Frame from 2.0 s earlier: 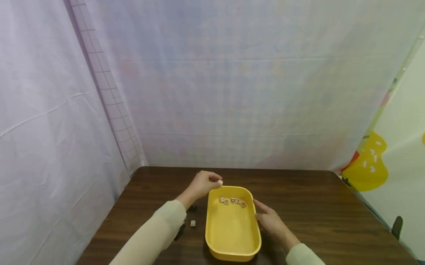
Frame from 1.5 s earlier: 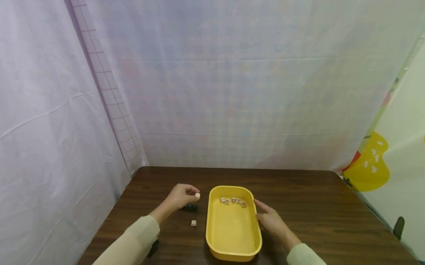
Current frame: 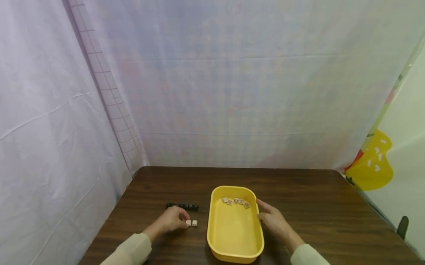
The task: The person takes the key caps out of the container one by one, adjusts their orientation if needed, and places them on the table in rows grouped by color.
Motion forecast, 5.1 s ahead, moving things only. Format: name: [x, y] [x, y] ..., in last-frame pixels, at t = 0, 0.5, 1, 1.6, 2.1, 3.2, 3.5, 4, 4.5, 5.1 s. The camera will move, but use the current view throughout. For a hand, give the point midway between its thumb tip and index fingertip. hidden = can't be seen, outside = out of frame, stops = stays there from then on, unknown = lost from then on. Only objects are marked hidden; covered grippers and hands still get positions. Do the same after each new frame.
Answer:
pale pink keycap: [246, 205] [246, 205] [246, 205] [246, 205] [246, 205] [248, 205] [247, 205] [247, 197] [244, 192] [239, 184]
left hand: [195, 222] [196, 220] [200, 206] [242, 176] [254, 189] [252, 208] [252, 206] [252, 198] [251, 193] [247, 184]

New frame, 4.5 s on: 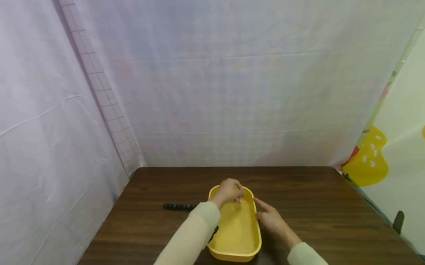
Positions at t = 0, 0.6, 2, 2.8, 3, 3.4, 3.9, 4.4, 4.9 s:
pale pink keycap: [241, 191] [236, 183] [182, 213] [182, 222] stops
left hand: [248, 192] [244, 183] [189, 212] [189, 222] [190, 221] [189, 218] [208, 191] [240, 175] [244, 191]

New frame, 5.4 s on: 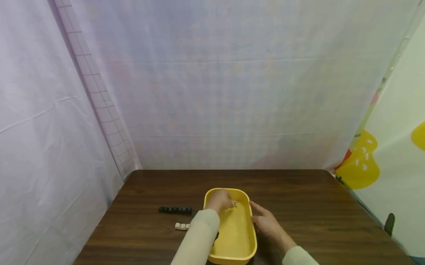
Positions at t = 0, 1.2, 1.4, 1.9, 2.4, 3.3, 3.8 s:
pale pink keycap: hidden hidden [235, 196] [232, 190] [225, 195] [186, 202] [170, 218]
left hand: [238, 204] [239, 201] [239, 196] [241, 192] [232, 191] [195, 200] [179, 217]

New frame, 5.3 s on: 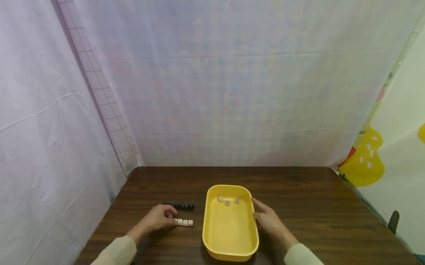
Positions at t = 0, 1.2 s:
left hand: [184, 216] [244, 175]

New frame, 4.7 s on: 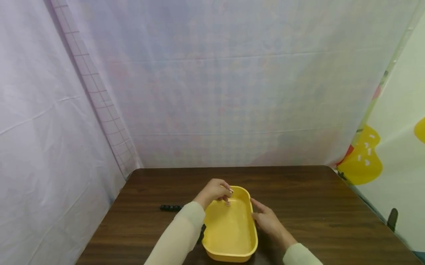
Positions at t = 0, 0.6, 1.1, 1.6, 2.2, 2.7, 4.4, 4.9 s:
pale pink keycap: [231, 191] [222, 185] [199, 183] [176, 201] [166, 220] [169, 223] stops
left hand: [237, 192] [229, 184] [208, 183] [184, 201] [174, 220] [176, 223] [241, 175] [239, 191]

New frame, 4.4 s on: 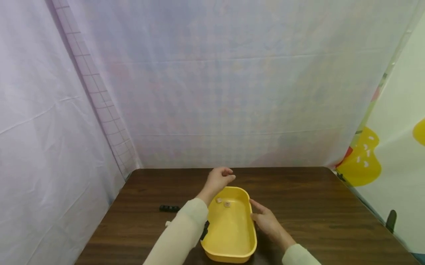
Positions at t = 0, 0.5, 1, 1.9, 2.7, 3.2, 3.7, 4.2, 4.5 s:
pale pink keycap: [227, 205] [227, 205] hidden hidden [233, 190] [226, 185] [195, 186] [166, 204] [160, 215]
left hand: [240, 176] [238, 192] [232, 204] [234, 203] [241, 192] [233, 183] [203, 184] [174, 203] [168, 214]

